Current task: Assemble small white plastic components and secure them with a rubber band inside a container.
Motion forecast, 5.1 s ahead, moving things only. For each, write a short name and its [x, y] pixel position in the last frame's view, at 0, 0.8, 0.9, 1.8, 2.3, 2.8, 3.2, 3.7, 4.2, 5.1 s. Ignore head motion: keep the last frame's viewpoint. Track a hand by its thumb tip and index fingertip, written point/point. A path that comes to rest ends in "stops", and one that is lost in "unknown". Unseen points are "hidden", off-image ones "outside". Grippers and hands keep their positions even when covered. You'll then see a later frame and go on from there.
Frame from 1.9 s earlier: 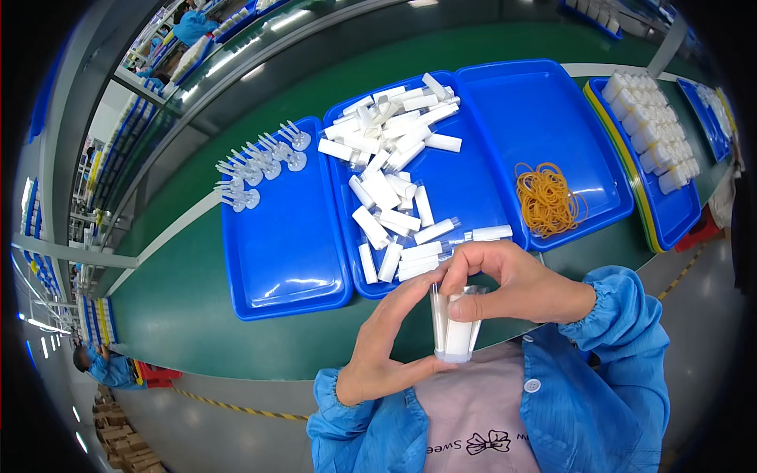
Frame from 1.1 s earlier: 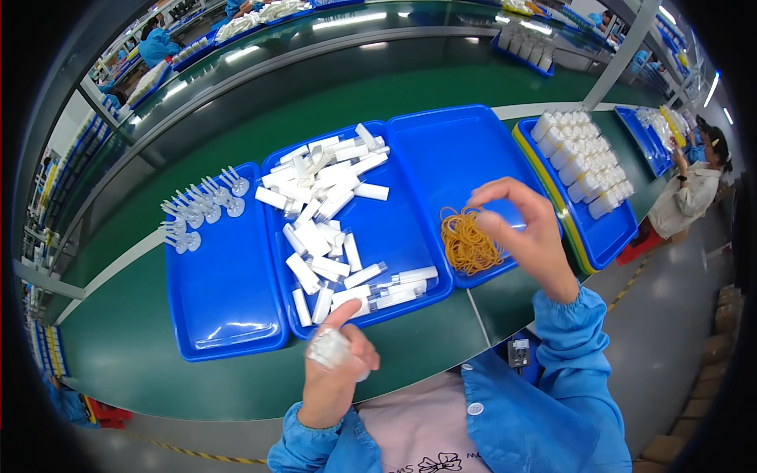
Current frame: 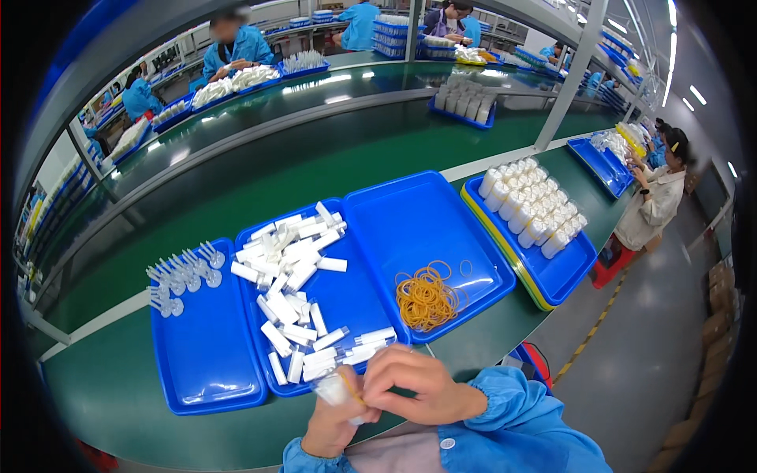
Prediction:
bundle of white tubes on a round base: [332, 388] [309, 398] [304, 405] [420, 377] [543, 245] stops
yellow rubber band: [356, 399] [362, 410] [364, 383] [426, 378] [542, 247] hidden hidden hidden hidden hidden
clear round base with prongs: hidden hidden hidden hidden hidden hidden hidden [189, 285] [212, 345] [220, 412]
left hand: [363, 410]/[348, 376] [281, 388]/[301, 387] [289, 400]/[305, 387] [384, 430]/[340, 373] [322, 400]/[301, 368] [240, 340]/[236, 327] [221, 289]/[213, 273] [202, 276]/[198, 268] [213, 354]/[205, 343] [227, 422]/[211, 412]
right hand: [381, 387]/[386, 385] [416, 429]/[397, 422] [417, 381]/[396, 355] [441, 381]/[437, 343] [543, 243]/[552, 230] [476, 265]/[475, 254] [323, 221]/[310, 196] [358, 279]/[330, 256] [243, 260]/[233, 228] [315, 313]/[304, 304]

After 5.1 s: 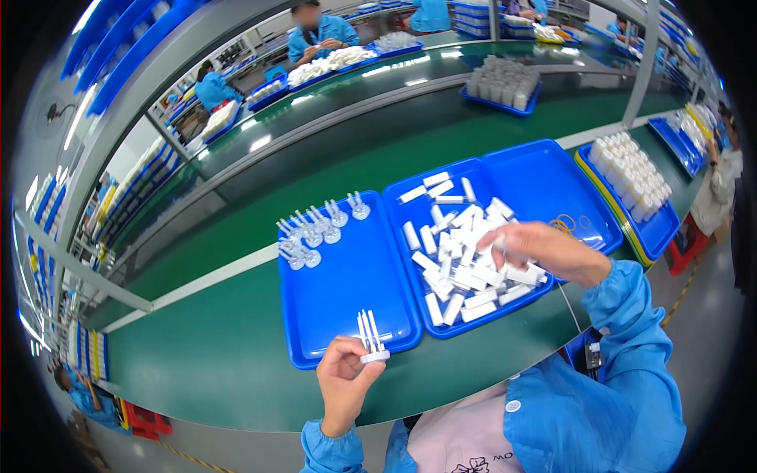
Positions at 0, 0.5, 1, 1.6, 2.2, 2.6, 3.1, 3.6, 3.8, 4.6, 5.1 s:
clear round base with prongs: [375, 352] [489, 330] [521, 315] [515, 330] [489, 316] [509, 326] [511, 335] [488, 336] [490, 337] [432, 316] [486, 335]
white tube with clear sleeve: [502, 246] [565, 244] [545, 248] [528, 302] [496, 291] [519, 301] [519, 319] [500, 303] [500, 305] [438, 290] hidden
white tube with clear sleeve: hidden hidden hidden hidden [519, 221] [525, 255] [528, 282] [486, 308] [486, 309] [425, 290] [492, 308]
white tube with clear sleeve: hidden hidden hidden hidden hidden hidden hidden hidden hidden [527, 252] [539, 232]
left hand: [381, 364]/[365, 354] [492, 339]/[480, 323] [519, 319]/[517, 309] [510, 331]/[505, 316] [485, 322]/[482, 309] [501, 334]/[510, 318] [497, 347]/[513, 331] [488, 334]/[476, 326] [490, 330]/[473, 332] [436, 318]/[420, 313] [477, 338]/[482, 330]
right hand: [506, 235]/[482, 236] [564, 250]/[556, 223] [553, 234]/[542, 226] [534, 291]/[523, 272] [528, 231]/[521, 219] [531, 248]/[523, 248] [527, 278]/[519, 279] [525, 297]/[513, 246] [521, 334]/[505, 261] [525, 253]/[528, 238] [548, 225]/[540, 205]

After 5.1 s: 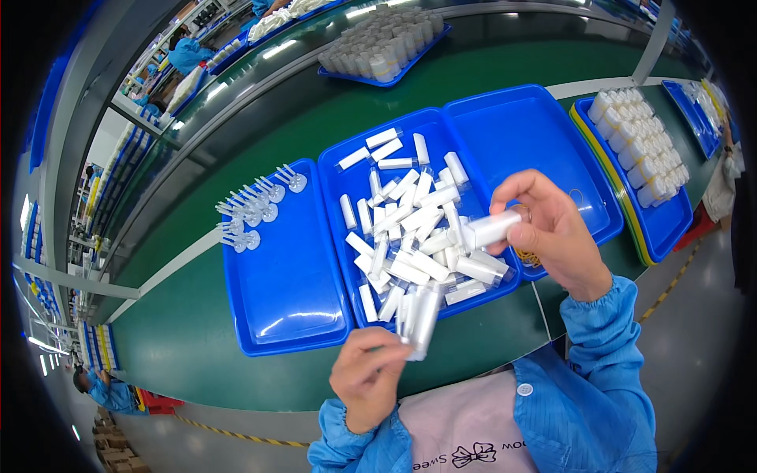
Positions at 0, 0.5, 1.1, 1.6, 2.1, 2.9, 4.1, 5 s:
clear round base with prongs: [412, 352] [451, 363] [439, 365] [405, 334] [384, 333] [440, 358] [459, 359] [404, 337]
white tube with clear sleeve: [425, 318] [469, 333] hidden hidden hidden hidden hidden hidden
white tube with clear sleeve: [492, 229] [479, 287] [451, 339] [415, 304] [391, 301] [457, 327] hidden hidden
white tube with clear sleeve: hidden hidden hidden [455, 222] [458, 364] [463, 258] [450, 340] hidden
left hand: [403, 352]/[406, 348] [433, 379]/[457, 363] [433, 358]/[424, 345] [400, 335]/[397, 323] [378, 332]/[373, 320] [422, 374]/[447, 360] [461, 367]/[440, 296] [450, 342]/[416, 285]
right hand: [506, 222]/[499, 188] [480, 247]/[477, 260] [444, 316]/[441, 310] [449, 213]/[442, 187] [472, 370]/[426, 337] [467, 241]/[459, 214] [455, 340]/[436, 305] [546, 183]/[549, 179]

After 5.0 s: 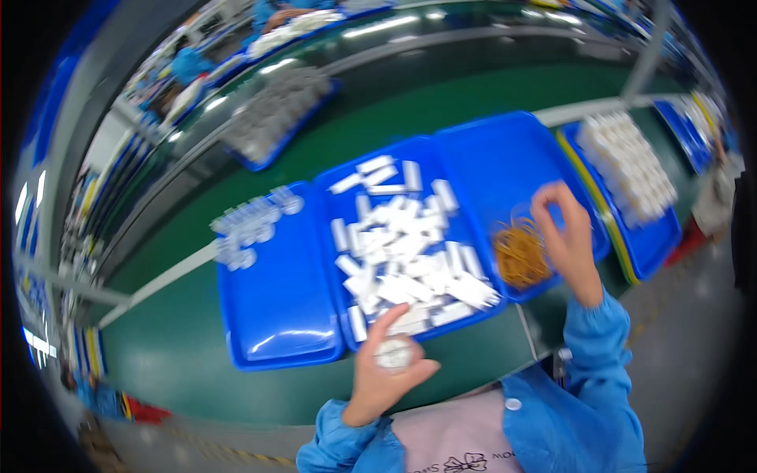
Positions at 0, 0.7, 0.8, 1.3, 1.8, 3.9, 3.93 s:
clear round base with prongs: [394, 356] [381, 354] [385, 333] [387, 346] [389, 359] [474, 368] [475, 368]
yellow rubber band: hidden [383, 317] [424, 329] [452, 324] [437, 364] hidden hidden
left hand: [437, 363]/[407, 307] [394, 340]/[389, 326] [415, 334]/[403, 321] [436, 320]/[420, 303] [376, 323]/[389, 316] [322, 340]/[328, 332] [323, 341]/[330, 334]
right hand: [537, 213]/[539, 210] [457, 335]/[449, 323] [462, 340]/[457, 337] [449, 337]/[442, 337] [485, 392]/[492, 381] [457, 380]/[464, 368] [463, 382]/[471, 368]

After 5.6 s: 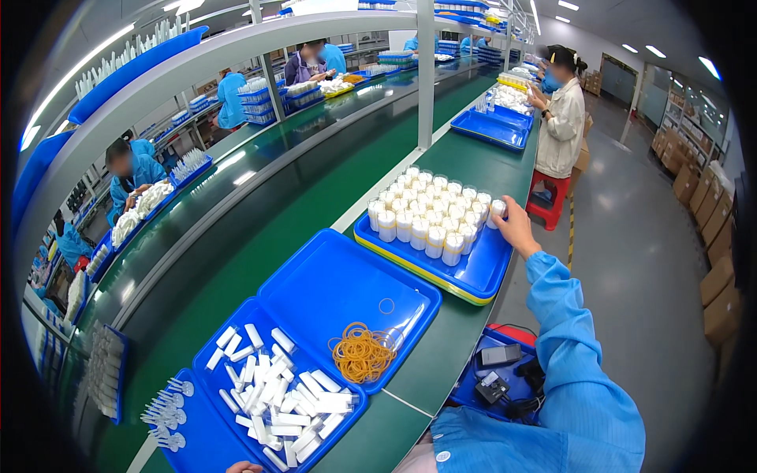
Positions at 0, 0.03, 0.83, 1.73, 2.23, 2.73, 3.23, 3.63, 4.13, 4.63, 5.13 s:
clear round base with prongs: hidden hidden [172, 442] outside outside outside [323, 471] [326, 471] [331, 468] [298, 464] [321, 465]
white tube with clear sleeve: hidden hidden hidden [268, 338] [269, 334] [310, 390] [312, 407] [314, 414] [319, 446] [292, 443] [319, 444]
white tube with clear sleeve: hidden hidden hidden hidden hidden hidden hidden hidden hidden [298, 382] [300, 409]
left hand: [250, 471]/[247, 463] [249, 471]/[247, 463] [179, 442]/[171, 437] outside outside outside [322, 472]/[319, 465] [325, 472]/[321, 465] [333, 470]/[315, 465] [296, 467]/[288, 459] [321, 466]/[317, 462]
right hand: [494, 218]/[503, 196] [493, 218]/[504, 196] [364, 332]/[351, 319] [283, 332]/[264, 326] [257, 327]/[244, 314] [307, 366]/[294, 361] [308, 384]/[298, 378] [309, 393]/[301, 390] [317, 422]/[301, 413] [305, 387]/[298, 381] [291, 401]/[298, 404]

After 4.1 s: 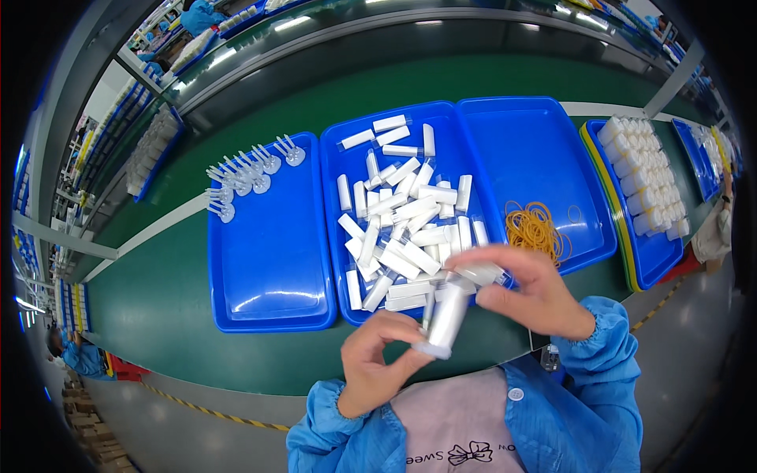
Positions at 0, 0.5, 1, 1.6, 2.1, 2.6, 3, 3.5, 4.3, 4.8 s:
clear round base with prongs: [432, 349] [390, 319] [424, 338] [426, 345] [409, 318] [405, 326] [444, 333] [445, 341] [404, 324] [419, 346]
white tube with clear sleeve: [448, 317] [405, 290] [443, 312] [445, 319] hidden hidden hidden hidden hidden hidden
white tube with clear sleeve: hidden [467, 223] [465, 260] [468, 270] [422, 285] [421, 297] [461, 303] [461, 317] hidden hidden
white tube with clear sleeve: hidden hidden hidden hidden hidden [481, 230] [467, 246] [479, 269] [414, 291] [440, 314]
white tube with clear sleeve: hidden hidden hidden hidden hidden hidden hidden hidden [470, 220] [484, 233]
left hand: [431, 352]/[417, 334] [385, 321]/[383, 306] [420, 339]/[424, 333] [422, 346]/[429, 342] [407, 320]/[401, 304] [400, 327]/[400, 317] [435, 342]/[452, 327] [427, 354]/[458, 339] [400, 323]/[392, 313] [404, 347]/[418, 333]
right hand: [478, 290]/[467, 266] [472, 235]/[466, 223] [470, 244]/[461, 250] [469, 265]/[461, 263] [461, 258]/[456, 245] [475, 242]/[479, 223] [457, 229]/[460, 228] [480, 234]/[461, 238] [471, 241]/[467, 213] [493, 225]/[483, 223]

